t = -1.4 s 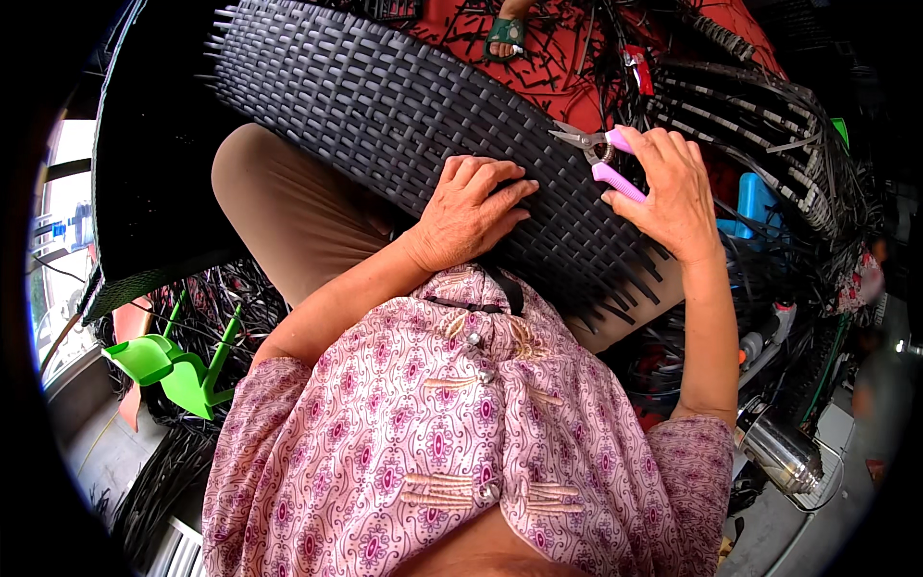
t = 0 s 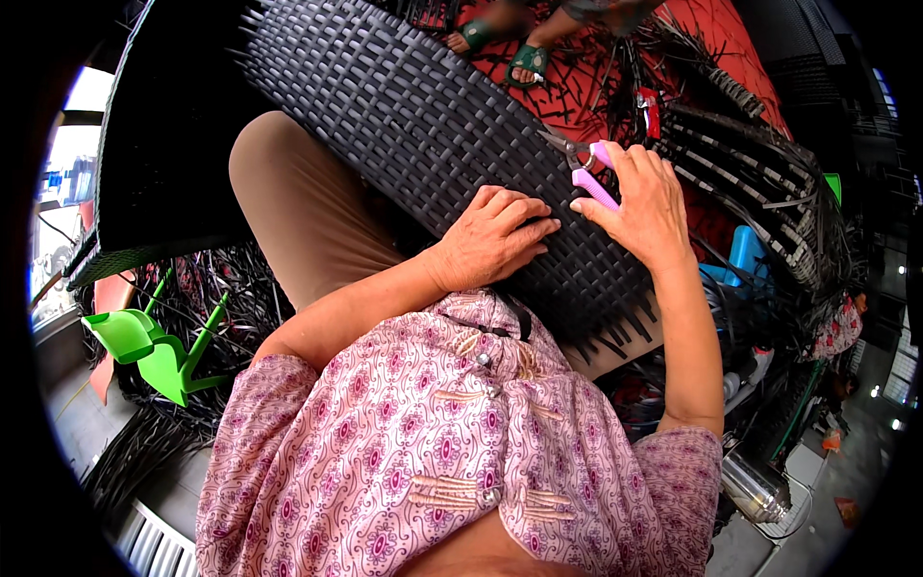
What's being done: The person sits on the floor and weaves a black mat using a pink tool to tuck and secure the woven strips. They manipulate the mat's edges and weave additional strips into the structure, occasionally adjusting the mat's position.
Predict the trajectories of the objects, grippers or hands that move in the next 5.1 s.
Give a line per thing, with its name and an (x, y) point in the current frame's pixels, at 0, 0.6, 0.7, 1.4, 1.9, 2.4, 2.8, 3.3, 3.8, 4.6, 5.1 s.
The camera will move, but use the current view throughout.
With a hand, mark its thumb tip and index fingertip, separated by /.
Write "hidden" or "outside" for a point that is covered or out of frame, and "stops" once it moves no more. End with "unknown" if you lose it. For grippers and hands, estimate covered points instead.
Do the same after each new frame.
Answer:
pink-handled snips: (586, 164) (580, 171) (580, 172) (582, 173) (619, 170) (622, 161) (546, 132) (515, 102) (509, 89) stops
black woven wicker panel: (454, 151) (455, 151) (457, 151) (447, 151) (466, 167) (449, 155) (441, 152) (428, 145) (419, 144) stops
left hand: (534, 251)/(561, 224) (533, 250)/(557, 224) (534, 250)/(557, 224) (534, 246)/(553, 220) (542, 130)/(548, 119) (462, 33)/(457, 31) (426, 93)/(409, 51) (438, 96)/(440, 46) (430, 101)/(396, 46) (430, 102)/(396, 46) unknown
right hand: (582, 204)/(607, 148) (572, 204)/(601, 169) (573, 204)/(605, 177) (565, 202)/(608, 166) (581, 184)/(624, 160) (588, 177)/(619, 155) (531, 170)/(566, 112) (506, 140)/(537, 81) (510, 128)/(532, 78) stops

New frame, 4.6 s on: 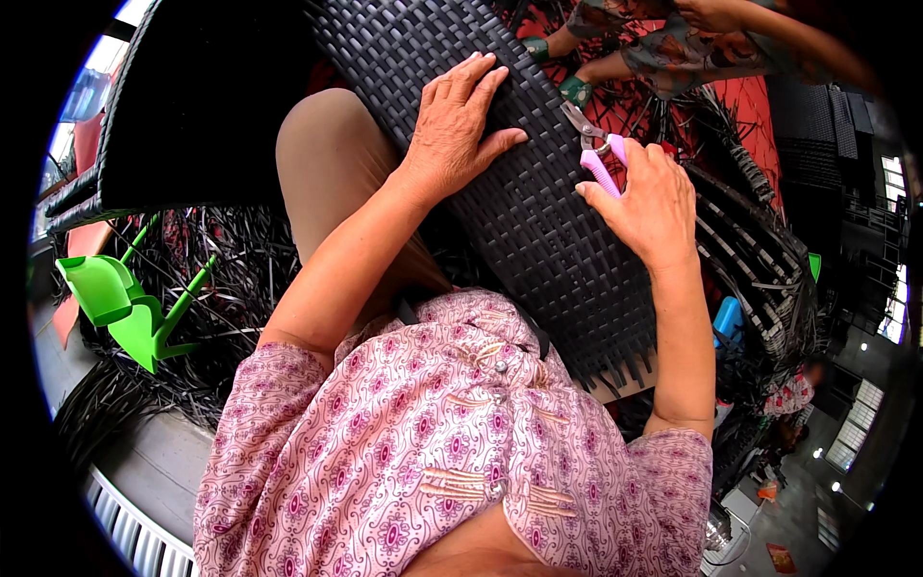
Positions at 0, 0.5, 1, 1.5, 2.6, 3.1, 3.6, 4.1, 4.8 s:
pink-handled snips: (598, 149) (600, 151) (589, 147) (630, 144) (614, 143) (597, 156) (612, 140) (573, 99) (570, 94)
black woven wicker panel: (505, 176) (510, 179) (506, 181) (504, 175) (491, 157) (493, 153) (491, 151) (497, 150) (501, 144)
right hand: (590, 189)/(621, 148) (591, 188)/(617, 149) (577, 173)/(611, 161) (606, 145)/(610, 148) (585, 152)/(606, 133) (572, 187)/(613, 152) (579, 170)/(617, 141) (564, 138)/(594, 89) (570, 137)/(589, 92)

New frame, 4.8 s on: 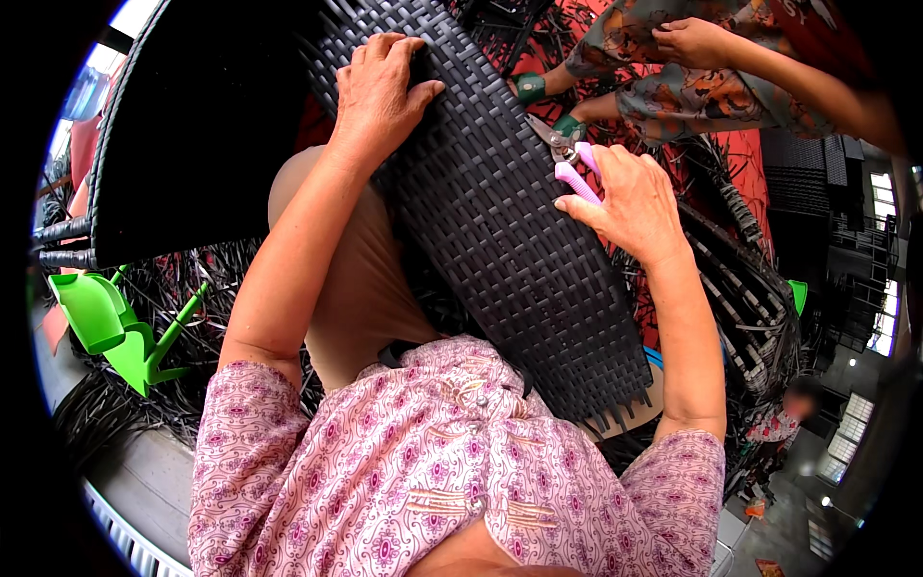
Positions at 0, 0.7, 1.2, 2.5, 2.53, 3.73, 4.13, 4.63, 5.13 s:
pink-handled snips: (570, 159) (552, 112) (513, 66) (503, 55) (502, 56) (496, 61) stops
black woven wicker panel: (498, 209) (487, 211) (481, 197) stops
right hand: (567, 204)/(589, 156) (534, 152)/(568, 96) (497, 103)/(533, 56) (498, 92)/(528, 60) (499, 93)/(528, 57) (488, 94)/(527, 73) (480, 101)/(511, 73) (489, 100)/(525, 73) (484, 95)/(521, 72)

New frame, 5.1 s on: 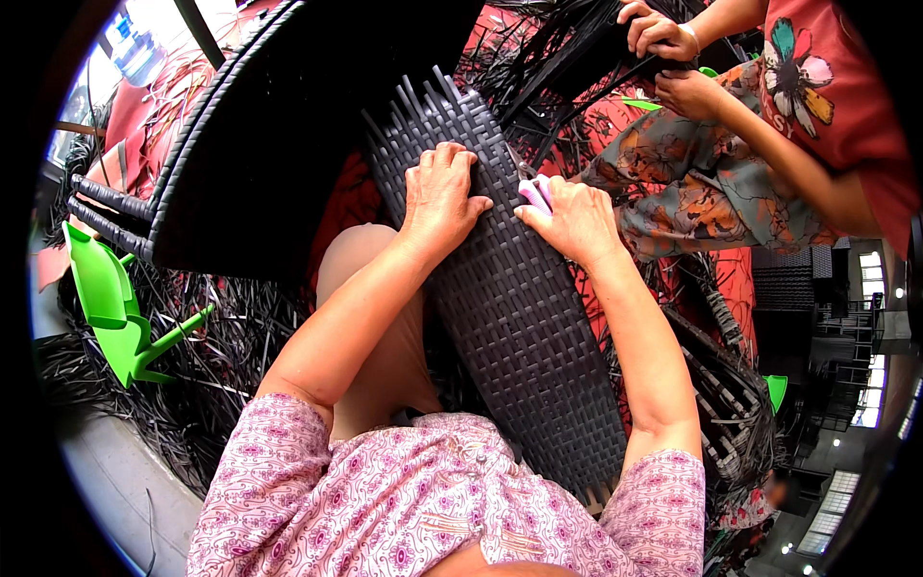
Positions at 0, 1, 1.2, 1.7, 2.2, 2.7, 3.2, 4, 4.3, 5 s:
pink-handled snips: (531, 186) (526, 165) (525, 167) (538, 160) (513, 131) (701, 317) (689, 527) (658, 548) stops
black woven wicker panel: (505, 293) (505, 291) (504, 291) (507, 289) (509, 286) (509, 304) (546, 342) (556, 362) (559, 373) (545, 352)
left hand: (484, 202)/(472, 157) (487, 205)/(474, 158) (487, 204)/(474, 158) (486, 204)/(475, 158) (489, 205)/(476, 158) (490, 193)/(481, 151) (574, 266)/(589, 212) (601, 344)/(629, 311) (569, 364)/(630, 323) (581, 371)/(615, 352)
right hand: (521, 212)/(552, 195) (517, 197)/(548, 170) (514, 195)/(544, 173) (515, 177)/(544, 180) (494, 159)/(529, 127) (666, 318)/(717, 289) (686, 513)/(700, 535) (662, 494)/(678, 485) (627, 454)/(656, 435) (612, 437)/(628, 429)

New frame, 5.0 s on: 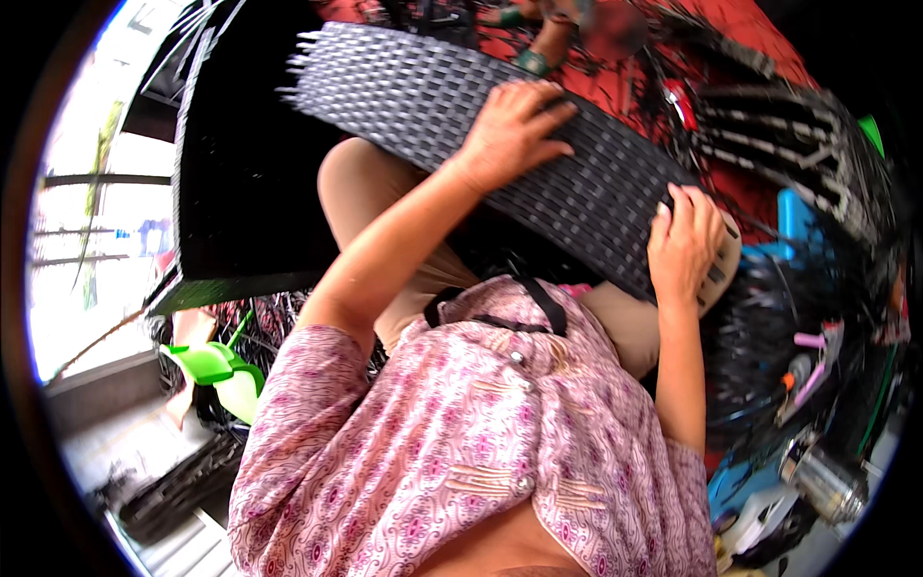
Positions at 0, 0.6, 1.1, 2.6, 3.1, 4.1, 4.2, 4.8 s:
black woven wicker panel: (505, 151) (501, 131) (491, 143) (479, 125) (485, 141) (424, 68) (430, 48) hidden
left hand: (566, 150)/(575, 107) (518, 196)/(507, 160) (437, 166)/(433, 164) (451, 174)/(446, 172) (447, 176)/(450, 174) (502, 322)/(519, 297) (511, 333)/(528, 307) (652, 413)/(639, 370)
right hand: (665, 209)/(674, 187) (552, 73)/(568, 62) (527, 92)/(542, 101) (515, 96)/(531, 70) (506, 94)/(533, 92) (712, 191)/(696, 146) (735, 204)/(708, 152) (848, 315)/(828, 237)

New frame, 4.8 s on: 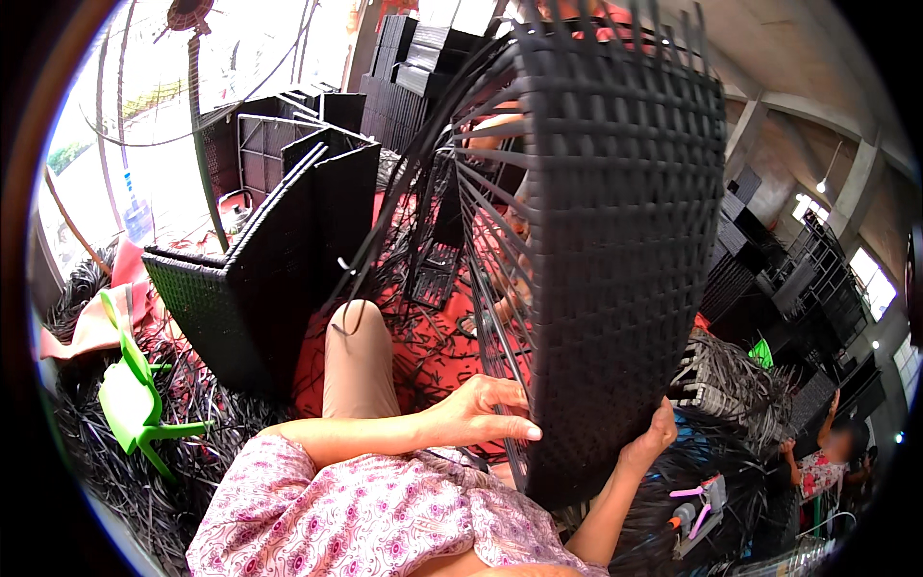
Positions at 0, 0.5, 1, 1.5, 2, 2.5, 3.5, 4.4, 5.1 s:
black woven wicker panel: (613, 260) (741, 328) (706, 349) (580, 331) (498, 326) (475, 346) (491, 298) (509, 292) (513, 282)
left hand: (537, 436)/(527, 427) (642, 463)/(627, 437) (739, 317)/(697, 308) (659, 300)/(632, 284) (562, 317)/(541, 303) (515, 327)/(512, 306) (485, 341)/(493, 310) (501, 320)/(508, 301) (506, 298)/(512, 292)
right hand: (667, 408)/(651, 386) (717, 455)/(705, 428) (713, 404)/(706, 393) (610, 366)/(594, 362) (499, 348)/(488, 345) (442, 358)/(439, 358) (505, 337)/(509, 325) (545, 342)/(552, 326) (523, 309)/(526, 301)

